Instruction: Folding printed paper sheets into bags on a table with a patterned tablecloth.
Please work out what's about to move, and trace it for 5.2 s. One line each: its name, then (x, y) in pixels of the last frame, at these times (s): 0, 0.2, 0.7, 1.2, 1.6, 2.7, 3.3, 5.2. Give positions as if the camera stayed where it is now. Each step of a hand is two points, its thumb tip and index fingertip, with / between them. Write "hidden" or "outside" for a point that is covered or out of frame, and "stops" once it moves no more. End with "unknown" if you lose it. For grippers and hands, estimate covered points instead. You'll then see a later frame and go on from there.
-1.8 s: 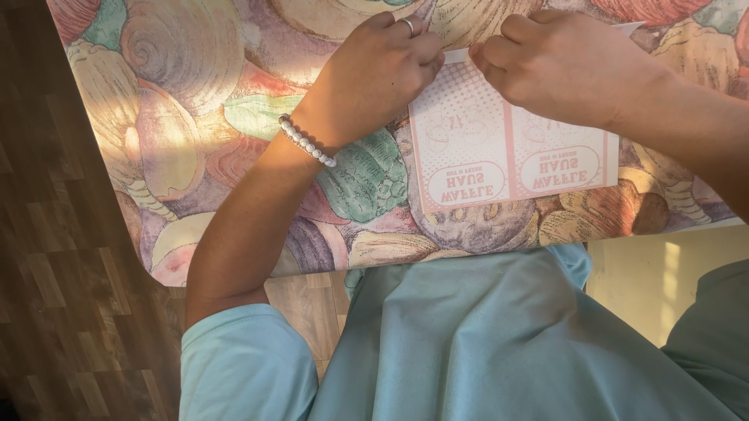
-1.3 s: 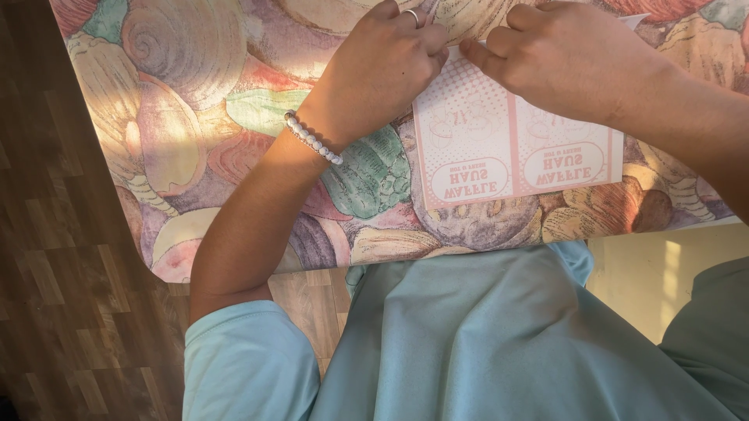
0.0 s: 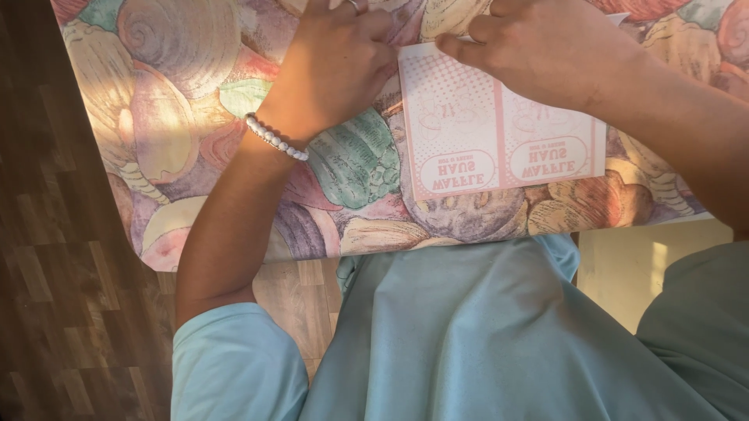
left hand: (383, 48)/(364, 75) (392, 65)/(415, 63) (432, 82)/(437, 48) (443, 84)/(459, 34) (432, 73)/(464, 30) (445, 75)/(487, 27) (461, 70)/(500, 32) (472, 80)/(514, 29)
right hand: (496, 44)/(450, 39) (492, 46)/(450, 42) (496, 46)/(480, 40) (537, 34)/(538, 44) (542, 35)/(504, 33) (575, 28)/(571, 27) (607, 39)/(580, 30) unknown

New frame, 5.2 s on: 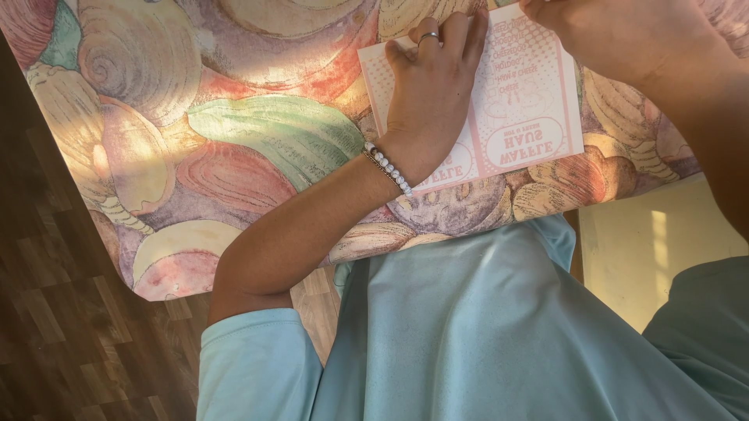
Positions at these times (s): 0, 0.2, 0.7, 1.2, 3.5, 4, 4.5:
printed Waffle Haus paper sheet: (473, 99) (474, 92) (475, 92) (474, 89) outside outside (531, 120)
left hand: (439, 65)/(472, 6) (447, 65)/(470, 6) (446, 57)/(453, 15) (418, 60)/(431, 27) outside outside (485, 93)/(463, 71)

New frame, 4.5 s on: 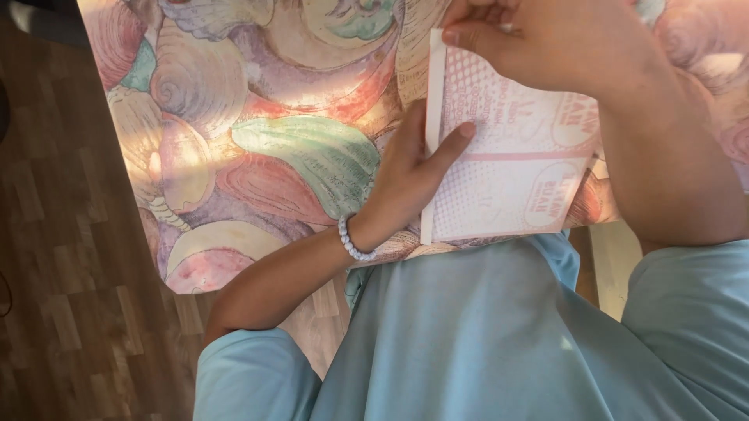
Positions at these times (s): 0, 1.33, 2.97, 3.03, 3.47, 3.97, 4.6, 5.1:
printed Waffle Haus paper sheet: (513, 150) (477, 136) stops
left hand: (469, 126)/(457, 110) (408, 109)/(398, 64) (406, 116)/(399, 60) (406, 116)/(397, 65) (408, 117)/(397, 71) (405, 114)/(395, 66) (410, 108)/(395, 65) (404, 105)/(425, 66)
right hand: (456, 29)/(451, 35) (410, 54)/(411, 56) (438, 63)/(438, 71) (443, 62)/(442, 73) (453, 69)/(448, 78) (444, 68)/(415, 59) (443, 71)/(448, 76) (501, 55)/(469, 58)

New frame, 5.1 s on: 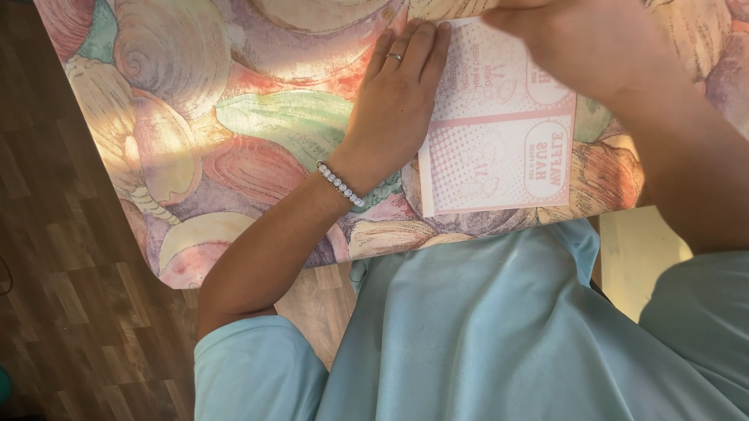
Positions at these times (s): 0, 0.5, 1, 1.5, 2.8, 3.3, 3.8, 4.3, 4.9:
left hand: (417, 78)/(444, 29) (426, 76)/(443, 21) (426, 74)/(447, 17) (432, 74)/(447, 19) (428, 65)/(471, 19) (444, 62)/(493, 13) (454, 57)/(489, 9) (417, 58)/(459, 15) (452, 51)/(428, 17)
right hand: (535, 14)/(494, 17) outside/(583, 25) (563, 25)/(532, 26) (578, 26)/(529, 18) unknown

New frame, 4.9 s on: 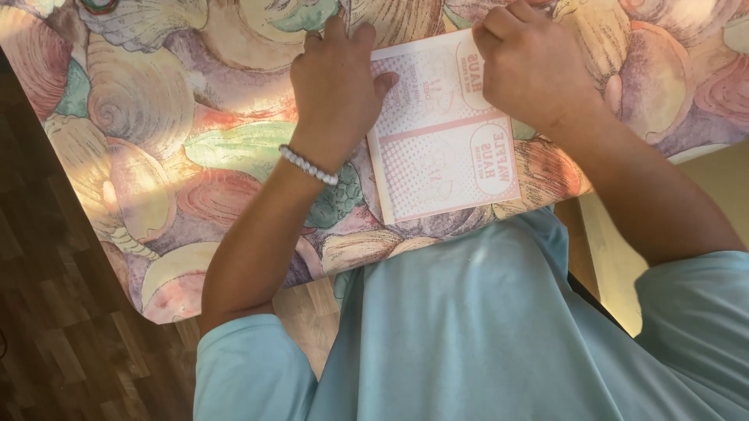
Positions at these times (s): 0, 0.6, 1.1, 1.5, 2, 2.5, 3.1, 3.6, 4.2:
printed Waffle Haus paper sheet: (438, 126) (449, 84) (497, 7) (488, 12) (463, 57) (419, 71) (497, 50) (490, 90) (473, 109)
left hand: (392, 75)/(365, 48) outside (397, 25)/(402, 6) (398, 26)/(402, 10) (390, 17)/(380, 1) outside (475, 80)/outside (449, 77)/(457, 61) (498, 81)/(479, 62)
right hand: (503, 53)/(491, 43) (529, 41)/outside (529, 7)/outside (523, 10)/outside (529, 20)/(529, 11) (576, 96)/outside (457, 71)/(487, 14) (508, 107)/(542, 74) (509, 116)/(526, 25)

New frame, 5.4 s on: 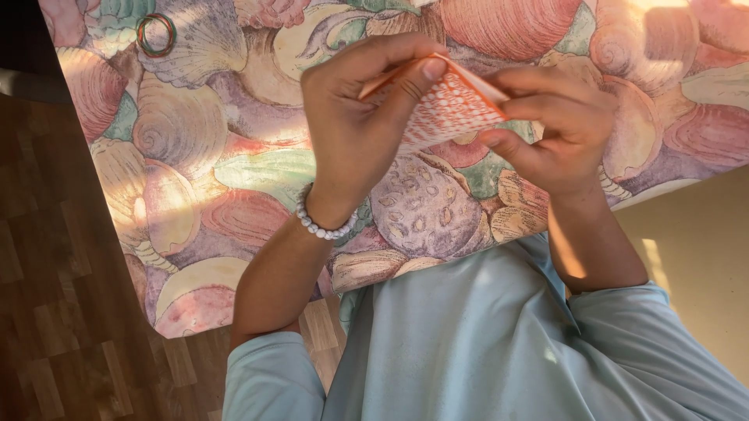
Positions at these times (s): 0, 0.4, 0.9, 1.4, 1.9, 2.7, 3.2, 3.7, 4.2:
printed Waffle Haus paper sheet: (439, 108) (455, 125) (445, 118) (441, 113) (423, 121) (445, 111) (495, 133) (474, 69) (482, 60)
left hand: (437, 58)/(439, 49) (446, 83)/(447, 77) (443, 83)/(436, 70) (427, 69)/(425, 62) (426, 64)/(423, 61) (438, 65)/(433, 58) (448, 90)/(452, 86) (434, 74)/(429, 70) (396, 77)/(390, 80)
right hand: (482, 138)/(493, 114) (508, 129)/(513, 83) (500, 118)/(509, 102) (496, 111)/(522, 105) (458, 141)/(474, 128) (507, 116)/(513, 112) (557, 52)/(558, 56) (439, 103)/(444, 86) (432, 81)/(450, 83)

